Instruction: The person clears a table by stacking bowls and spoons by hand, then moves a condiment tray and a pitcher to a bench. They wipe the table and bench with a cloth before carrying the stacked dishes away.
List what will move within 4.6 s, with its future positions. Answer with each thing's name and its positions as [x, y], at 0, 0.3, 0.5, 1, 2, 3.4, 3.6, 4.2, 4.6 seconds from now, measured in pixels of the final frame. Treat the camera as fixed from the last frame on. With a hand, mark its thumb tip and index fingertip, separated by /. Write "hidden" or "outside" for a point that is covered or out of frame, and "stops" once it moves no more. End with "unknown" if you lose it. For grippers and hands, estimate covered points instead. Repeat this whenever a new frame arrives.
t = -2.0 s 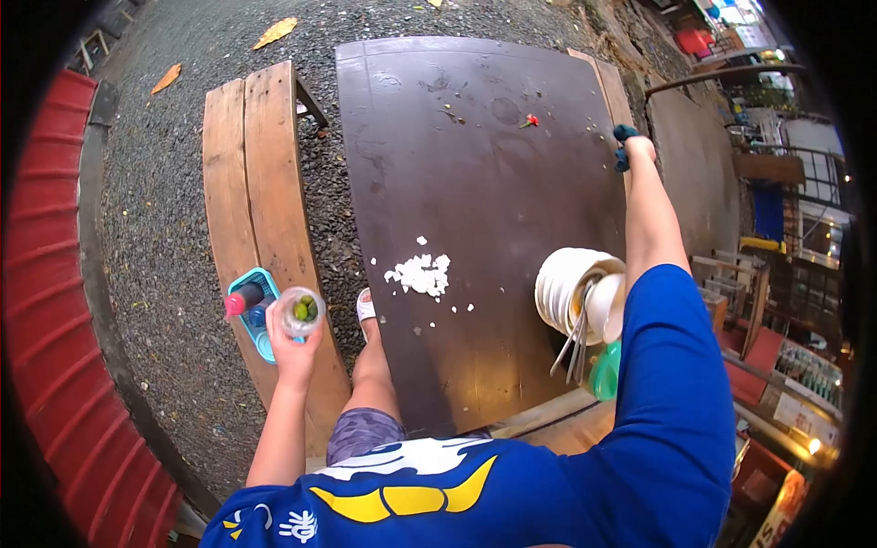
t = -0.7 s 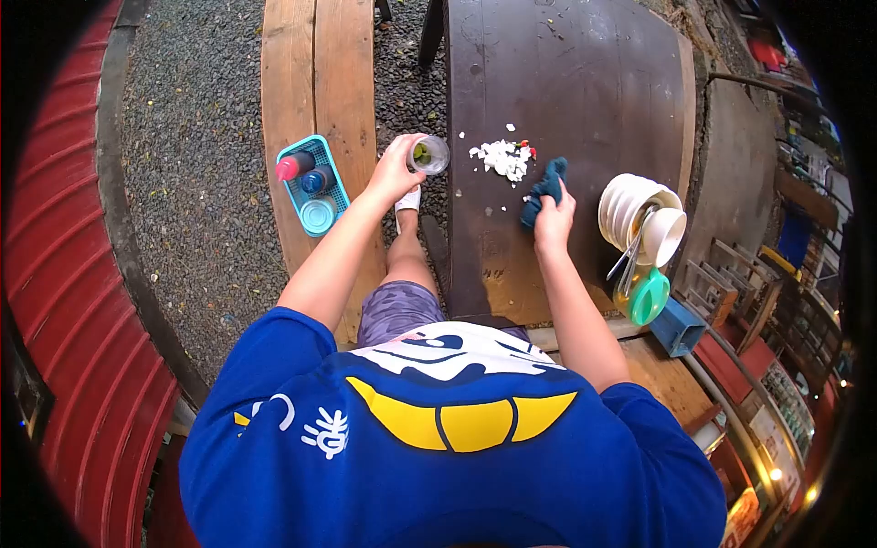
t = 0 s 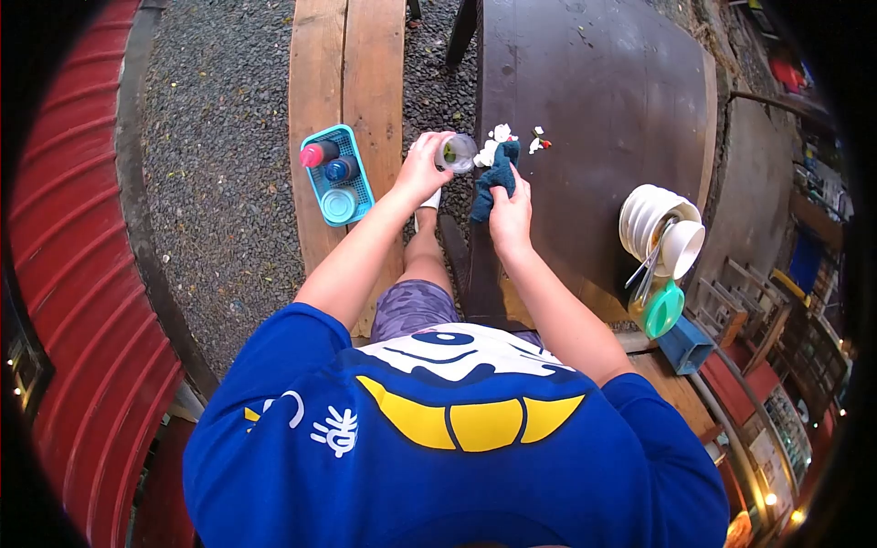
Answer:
clear plastic cup: [456, 152] [455, 150] [456, 142] [458, 138] [457, 155] [746, 377] [739, 395] [717, 416] hidden
dark teal cloth: [495, 179] [491, 176] [572, 155] [491, 139] [537, 218] [579, 374] [574, 385] [623, 407] [664, 397]
pile of white scraps: [493, 147] [503, 140] [503, 140] [456, 135] [455, 156] hidden hidden hidden hidden
small red food scrap: [544, 142] [544, 142] [544, 142] [462, 127] [453, 144] hidden hidden hidden hidden
left hand: [449, 169]/[453, 135] [451, 167]/[452, 132] [452, 162]/[452, 126] [453, 154]/[454, 119] [450, 173]/[453, 137] [736, 388]/[755, 366] [728, 403]/[742, 390] [711, 417]/[726, 408] [697, 406]/[686, 404]
right hand: [495, 188]/[506, 161] [504, 187]/[510, 158] [570, 164]/[577, 139] [500, 154]/[491, 128] [534, 223]/[548, 196] [598, 392]/[599, 385] [593, 406]/[594, 400] [645, 431]/[646, 421] [682, 430]/[685, 420]

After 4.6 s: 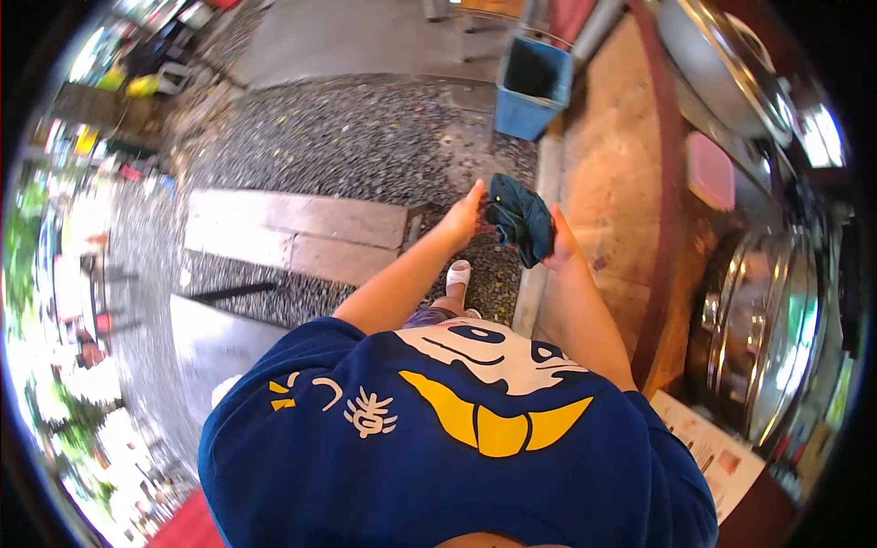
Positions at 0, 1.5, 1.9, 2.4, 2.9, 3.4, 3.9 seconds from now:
dark teal cloth: [519, 218] hidden [302, 309] [298, 355] stops
pitcher with green lid: [269, 408] [269, 408] [269, 408] [271, 405] [304, 480] [342, 501] [325, 507]
left hand: [481, 180]/[493, 196] [316, 350]/[315, 339] [263, 426]/[256, 430] [266, 425]/[266, 418] [303, 496]/[301, 494] [339, 511]/[339, 508] [308, 513]/[308, 514]
right hand: [546, 204]/[518, 204] [315, 316]/[318, 319] [290, 365]/[285, 352] [270, 406]/[263, 386] [292, 485]/[282, 470] [326, 508]/[324, 494] [310, 488]/[317, 484]

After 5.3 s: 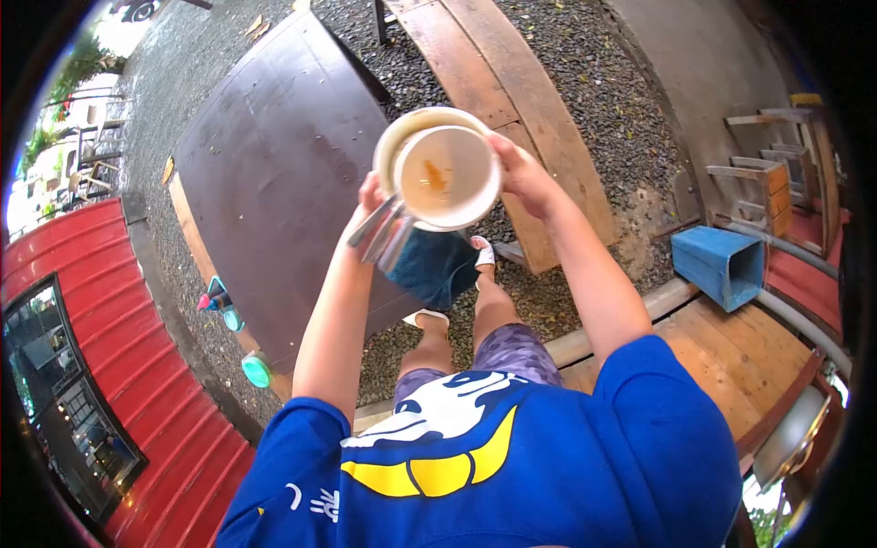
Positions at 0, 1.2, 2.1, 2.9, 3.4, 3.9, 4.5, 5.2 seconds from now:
dark teal cloth: [433, 266] [433, 266] [415, 240] [294, 21] [407, 265] [249, 80] [311, 263] [220, 108]
stack of white bowls with spoons: [437, 171] [593, 201] [598, 195] [598, 195] [598, 195] [598, 195] hidden hidden
left hand: [372, 170]/[408, 166] [546, 161]/[536, 169] [261, 344]/[258, 351] [257, 349]/[253, 354] [256, 356]/[265, 355] [265, 357]/[274, 355] [265, 359]/[266, 352] [273, 358]/[272, 350]
right hand: [490, 136]/[467, 138] [640, 208]/[622, 207] [400, 266]/[377, 244] [283, 29]/[277, 20] [403, 286]/[371, 279] [248, 93]/[231, 95] [311, 284]/[286, 287] [215, 120]/[204, 124]

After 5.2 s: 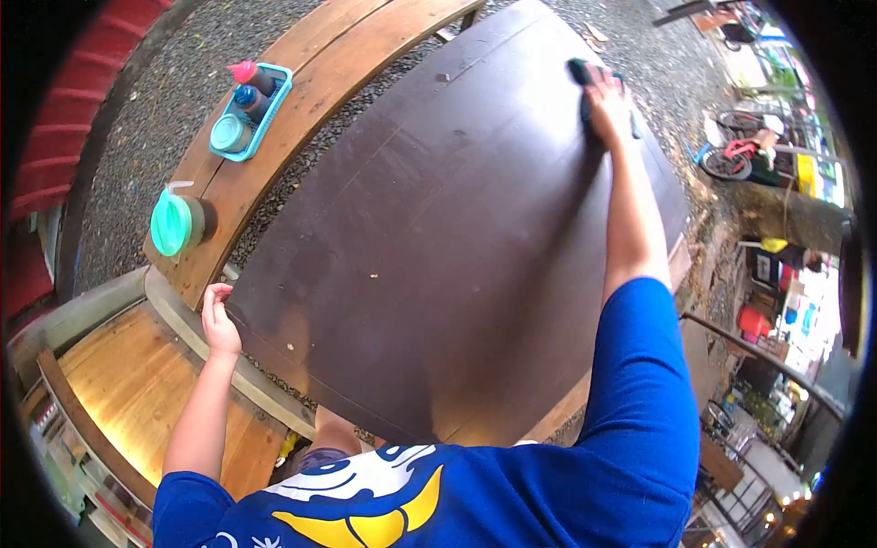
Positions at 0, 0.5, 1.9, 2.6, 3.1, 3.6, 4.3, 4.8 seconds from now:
dark teal cloth: [598, 99] [434, 242] [309, 345] [628, 76] [595, 91] [475, 69] [300, 239] [319, 214]
left hand: [219, 299]/[228, 289] [222, 305]/[223, 285] [194, 305]/[202, 290] [212, 296]/[207, 283] [216, 294]/[211, 281] [216, 293]/[210, 282] [212, 298]/[208, 283] [168, 337]/[189, 313]
right hand: [585, 93]/[580, 72] [401, 277]/[381, 239] [297, 394]/[264, 375] [637, 75]/[636, 74] [603, 110]/[594, 85] [478, 76]/[463, 48] [294, 260]/[273, 233] [291, 276]/[279, 240]

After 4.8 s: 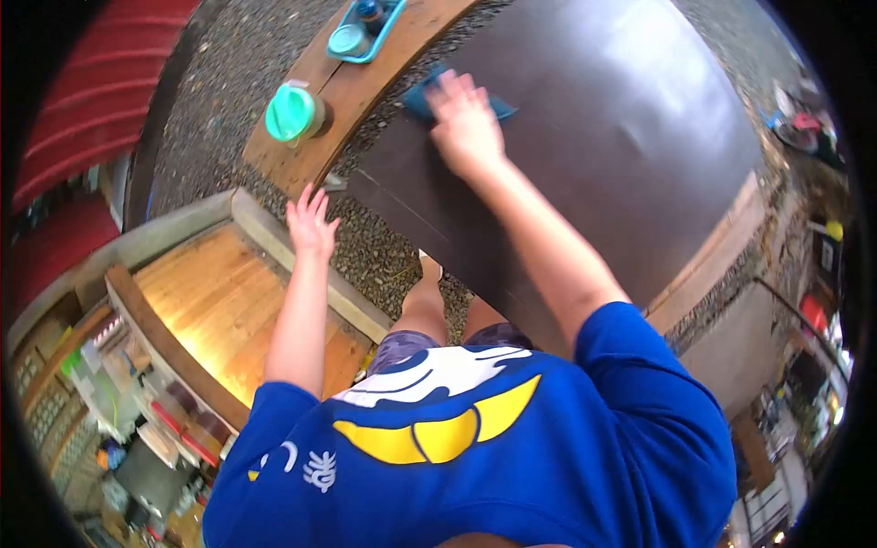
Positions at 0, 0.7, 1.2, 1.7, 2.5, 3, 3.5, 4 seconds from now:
dark teal cloth: [449, 99] [402, 347] [509, 158] [452, 340] [654, 438] [671, 403] [694, 374] [682, 323]
left hand: [287, 200]/[310, 183] [367, 305]/[396, 295] [360, 290]/[372, 290] [399, 309]/[417, 296] [690, 431]/[696, 419] [699, 378]/[676, 368] [680, 385]/[679, 379] [667, 316]/[670, 308]
right hand: [438, 129]/[430, 98] [417, 333]/[404, 315] [502, 172]/[499, 159] [499, 323]/[450, 317] [650, 437]/[649, 427] [686, 419]/[689, 408] [681, 386]/[674, 358] [673, 314]/[684, 318]

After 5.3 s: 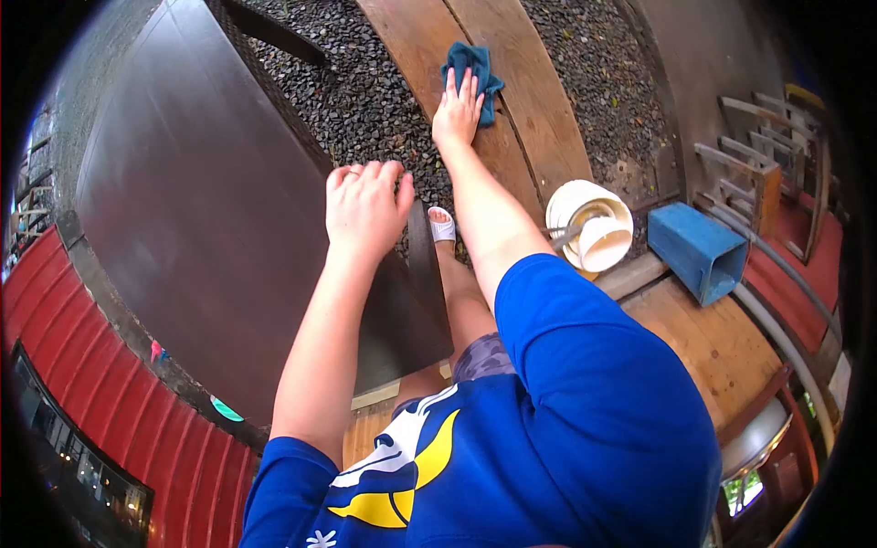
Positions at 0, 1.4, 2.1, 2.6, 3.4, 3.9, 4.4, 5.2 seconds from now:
dark teal cloth: [471, 77] [249, 405] [272, 395] [359, 420] [434, 414] [348, 445] [344, 465] [527, 430]
pitcher with green lid: [226, 408] [226, 408] [226, 408] [226, 408] [226, 408] [226, 408] [223, 412] [247, 421]
blue condiment tray with bottles: [159, 352] [173, 360] [168, 367] [165, 378] [170, 267] [166, 275] stops
left hand: [406, 175]/[396, 174] [194, 362]/[205, 364] [195, 379]/[187, 374] [208, 398]/[195, 389] [209, 289]/[224, 293] [227, 412]/[208, 414] [233, 419]/[207, 410] [271, 448]/[239, 423]
right hand: [446, 98]/[454, 73] [265, 418]/[240, 403] [293, 416]/[263, 391] [388, 436]/[350, 413] [457, 429]/[428, 404] [360, 461]/[337, 435] [363, 482]/[342, 463] [535, 435]/[540, 420]

